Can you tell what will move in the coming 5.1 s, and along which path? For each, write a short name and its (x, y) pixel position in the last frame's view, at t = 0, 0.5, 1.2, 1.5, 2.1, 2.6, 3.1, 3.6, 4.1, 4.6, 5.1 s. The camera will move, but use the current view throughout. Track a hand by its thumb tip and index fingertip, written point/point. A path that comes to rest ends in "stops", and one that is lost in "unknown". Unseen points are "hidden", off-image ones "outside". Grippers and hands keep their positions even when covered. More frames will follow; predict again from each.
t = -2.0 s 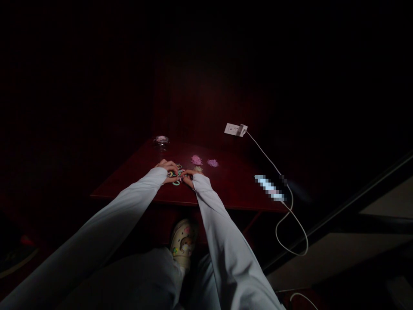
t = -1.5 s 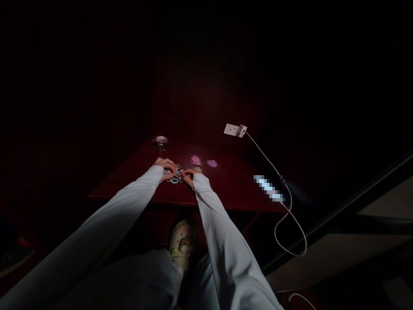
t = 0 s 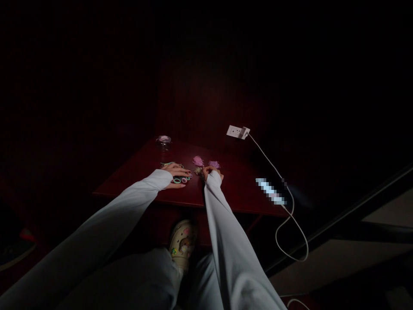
pile of multicolored hair ties: (179, 177) (177, 174) (175, 173) (175, 173) (171, 172) (171, 174) (176, 173) (175, 173) (175, 173) (174, 173) (171, 172)
left hand: (183, 184)/(188, 176) (178, 169)/(177, 170) (169, 161)/(174, 164) (158, 160)/(163, 161) (166, 161)/(169, 161) (172, 165)/(176, 162) (176, 171)/(176, 167) (176, 170)/(176, 167) (175, 169)/(175, 168) (174, 169)/(174, 168) (170, 163)/(173, 157)
right hand: (205, 169)/(203, 171) (202, 168)/(201, 172) (201, 168)/(199, 171) (201, 168)/(199, 170) (172, 174)/(179, 165) (175, 171)/(174, 165) (186, 164)/(184, 161) (183, 163)/(181, 162) (183, 163)/(182, 163) (183, 163)/(183, 163) (179, 164)/(179, 164)

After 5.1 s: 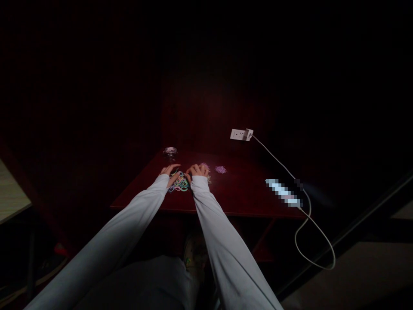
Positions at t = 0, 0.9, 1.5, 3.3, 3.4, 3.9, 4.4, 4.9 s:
left hand: (177, 173)/(180, 168) (176, 173)/(178, 176) (183, 184)/(182, 172) (166, 169)/(173, 167) (166, 169)/(173, 168) (167, 174)/(170, 175) (170, 173)/(173, 175) (172, 175)/(176, 173)
right hand: (186, 173)/(186, 173) (181, 175)/(182, 176) (209, 174)/(210, 175) (187, 178)/(185, 175) (187, 178)/(184, 175) (178, 182)/(177, 178) unknown

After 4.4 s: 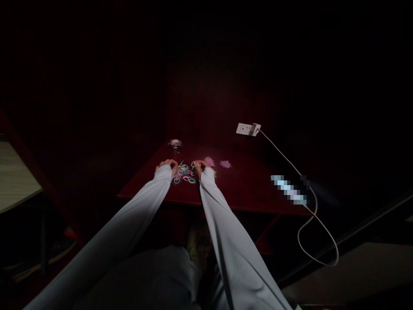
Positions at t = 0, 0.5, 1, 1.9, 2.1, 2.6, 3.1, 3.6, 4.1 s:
dark blue hair tie: hidden hidden hidden hidden hidden hidden (198, 172) (230, 173) (228, 174)
left hand: (174, 165)/(177, 167) (176, 167)/(181, 166) (190, 174)/(195, 170) (188, 174)/(191, 173) (187, 175)/(192, 170) (189, 177)/(197, 172) (190, 177)/(194, 177) stops

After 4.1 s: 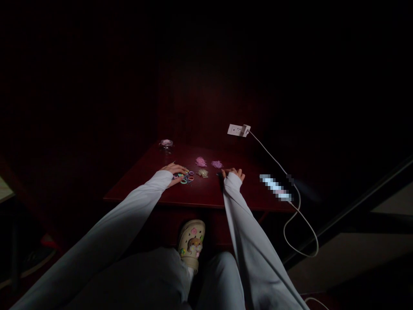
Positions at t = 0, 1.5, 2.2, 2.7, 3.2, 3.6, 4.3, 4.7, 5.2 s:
right hand: (221, 170)/(221, 172) (220, 170)/(219, 172) (223, 169)/(221, 171) (223, 170)/(223, 173) (191, 181)/(193, 179) (188, 181)/(194, 183) (189, 172)/(193, 175) (189, 172)/(191, 177) (227, 167)/(226, 170)

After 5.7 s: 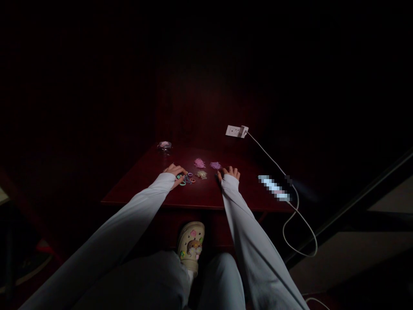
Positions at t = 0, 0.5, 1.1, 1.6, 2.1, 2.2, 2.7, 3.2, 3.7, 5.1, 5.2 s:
right hand: (218, 172)/(220, 172) (210, 174)/(210, 173) (188, 180)/(190, 179) (187, 180)/(193, 182) (206, 167)/(207, 172) (218, 168)/(218, 171) (203, 172)/(203, 172) (188, 178)/(191, 180) (221, 170)/(221, 175) (219, 170)/(218, 173) (223, 172)/(223, 175)

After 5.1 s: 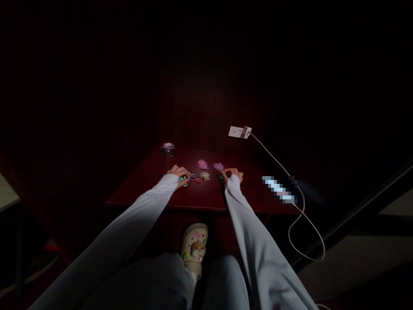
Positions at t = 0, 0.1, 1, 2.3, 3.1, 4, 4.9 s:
right hand: (222, 171)/(221, 174) (226, 173)/(225, 176) (219, 177)/(218, 176) (189, 178)/(190, 179) (191, 174)/(191, 175) (189, 178)/(190, 179) (189, 177)/(189, 179)

